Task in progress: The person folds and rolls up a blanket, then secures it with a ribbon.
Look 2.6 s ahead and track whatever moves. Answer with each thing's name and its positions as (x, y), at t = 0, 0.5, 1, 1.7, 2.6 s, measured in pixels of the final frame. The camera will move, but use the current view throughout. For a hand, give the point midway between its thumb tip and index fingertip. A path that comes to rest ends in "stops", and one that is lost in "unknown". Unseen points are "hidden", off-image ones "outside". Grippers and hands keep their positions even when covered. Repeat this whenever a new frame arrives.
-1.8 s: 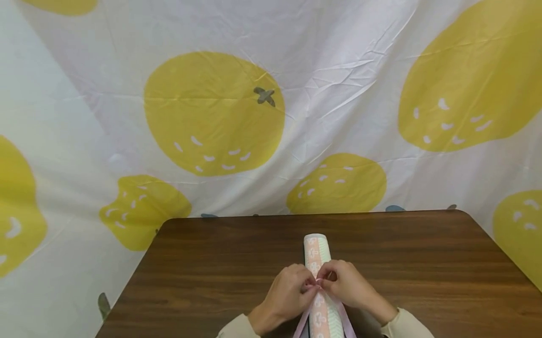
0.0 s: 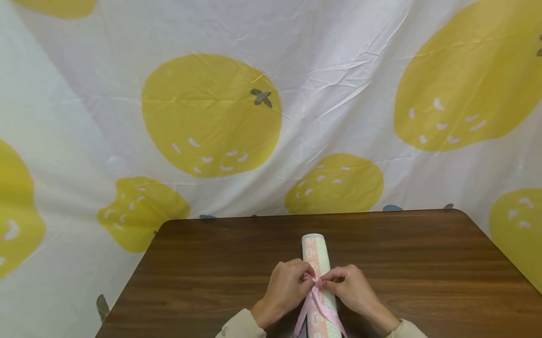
left hand: (313, 271) (312, 272) (310, 269) (304, 271) (302, 275)
right hand: (318, 276) (320, 274) (325, 270) (332, 267) (338, 273)

